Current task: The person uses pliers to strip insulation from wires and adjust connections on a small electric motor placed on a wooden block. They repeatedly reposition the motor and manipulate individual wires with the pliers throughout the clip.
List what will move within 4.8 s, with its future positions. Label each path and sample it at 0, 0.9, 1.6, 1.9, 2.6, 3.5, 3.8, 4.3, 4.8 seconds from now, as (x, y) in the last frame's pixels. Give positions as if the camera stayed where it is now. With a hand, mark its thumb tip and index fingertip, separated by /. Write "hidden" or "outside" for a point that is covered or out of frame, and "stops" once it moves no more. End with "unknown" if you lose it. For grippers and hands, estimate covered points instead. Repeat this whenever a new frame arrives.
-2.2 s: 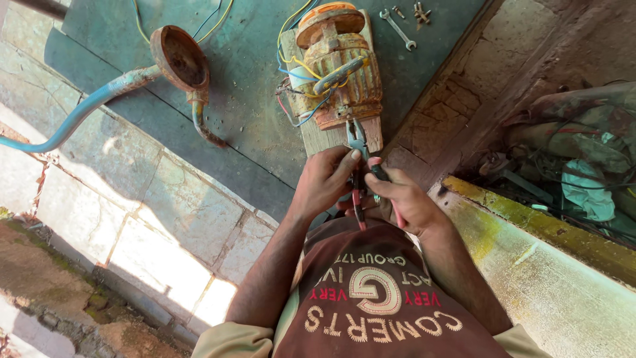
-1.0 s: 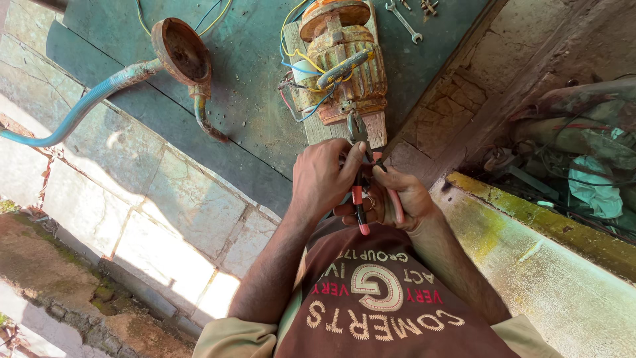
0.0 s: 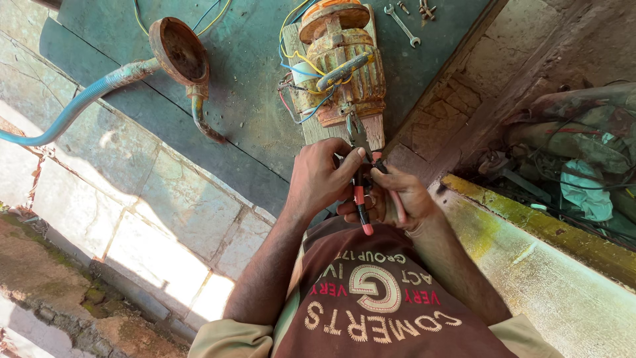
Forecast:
pliers with red and black handles: (366, 163) (331, 175) (292, 190) (288, 191) stops
left hand: (362, 151)/(352, 159) (340, 164)/(348, 161) (302, 183)/(305, 173) (297, 185)/(300, 174) (291, 185)/(295, 174) (296, 191)/(290, 163) stops
right hand: (380, 170)/(352, 170) (347, 178)/(354, 154) (360, 96)/(374, 93) (366, 87)/(380, 87) (372, 82)/(384, 85) (365, 81)/(379, 84) (365, 87)/(383, 87) (370, 86)/(386, 84) (366, 83)/(386, 78)

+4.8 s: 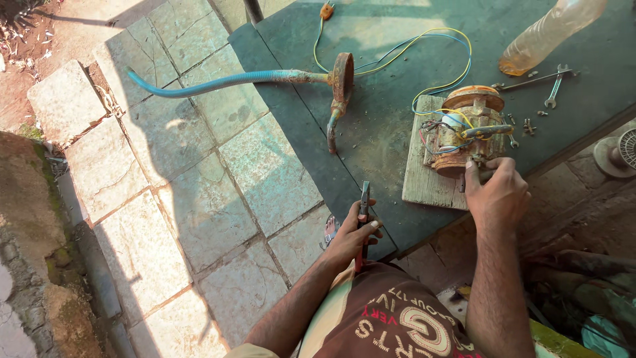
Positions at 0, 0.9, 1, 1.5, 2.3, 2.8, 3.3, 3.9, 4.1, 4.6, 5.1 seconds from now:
pliers with red and black handles: (363, 221) (367, 220) (367, 220) (367, 219) (394, 211) (401, 209) (431, 217) (425, 216) (420, 214) (398, 212) (387, 197)
left hand: (375, 222)/(374, 202) (376, 222)/(374, 202) (376, 222)/(374, 202) (375, 220)/(374, 202) (376, 221)/(377, 205) (377, 220)/(375, 201) (386, 221)/(383, 200) (379, 218)/(376, 197) (379, 218)/(376, 198) (374, 221)/(372, 200) (372, 203)/(365, 181)
right hand: (473, 165)/(488, 168) (475, 164)/(486, 173) (472, 166)/(486, 173) (470, 163)/(483, 174) (459, 233)/(460, 237) (450, 259)/(450, 264) (450, 251)/(450, 255) (542, 156)/(548, 157) (501, 191)/(502, 190) (469, 247)/(469, 246) (461, 263)/(461, 262)

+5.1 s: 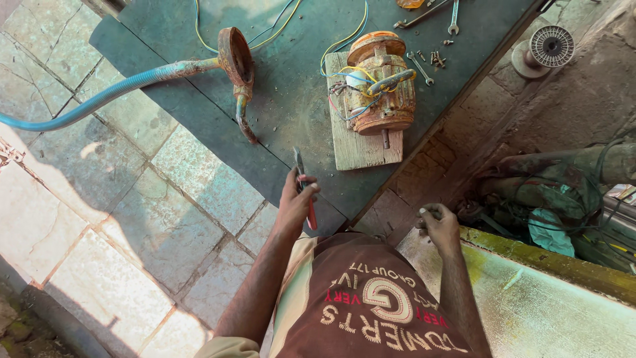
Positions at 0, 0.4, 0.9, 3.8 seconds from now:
pliers with red and black handles: (304, 186) (301, 156) stops
left hand: (315, 185)/(303, 164) (312, 172)/(287, 147) (328, 181)/(324, 163) (400, 174)/(402, 161)
right hand: (421, 210)/(422, 209) (418, 214)/(419, 211) (414, 217)/(415, 216) (433, 176)/(430, 177)

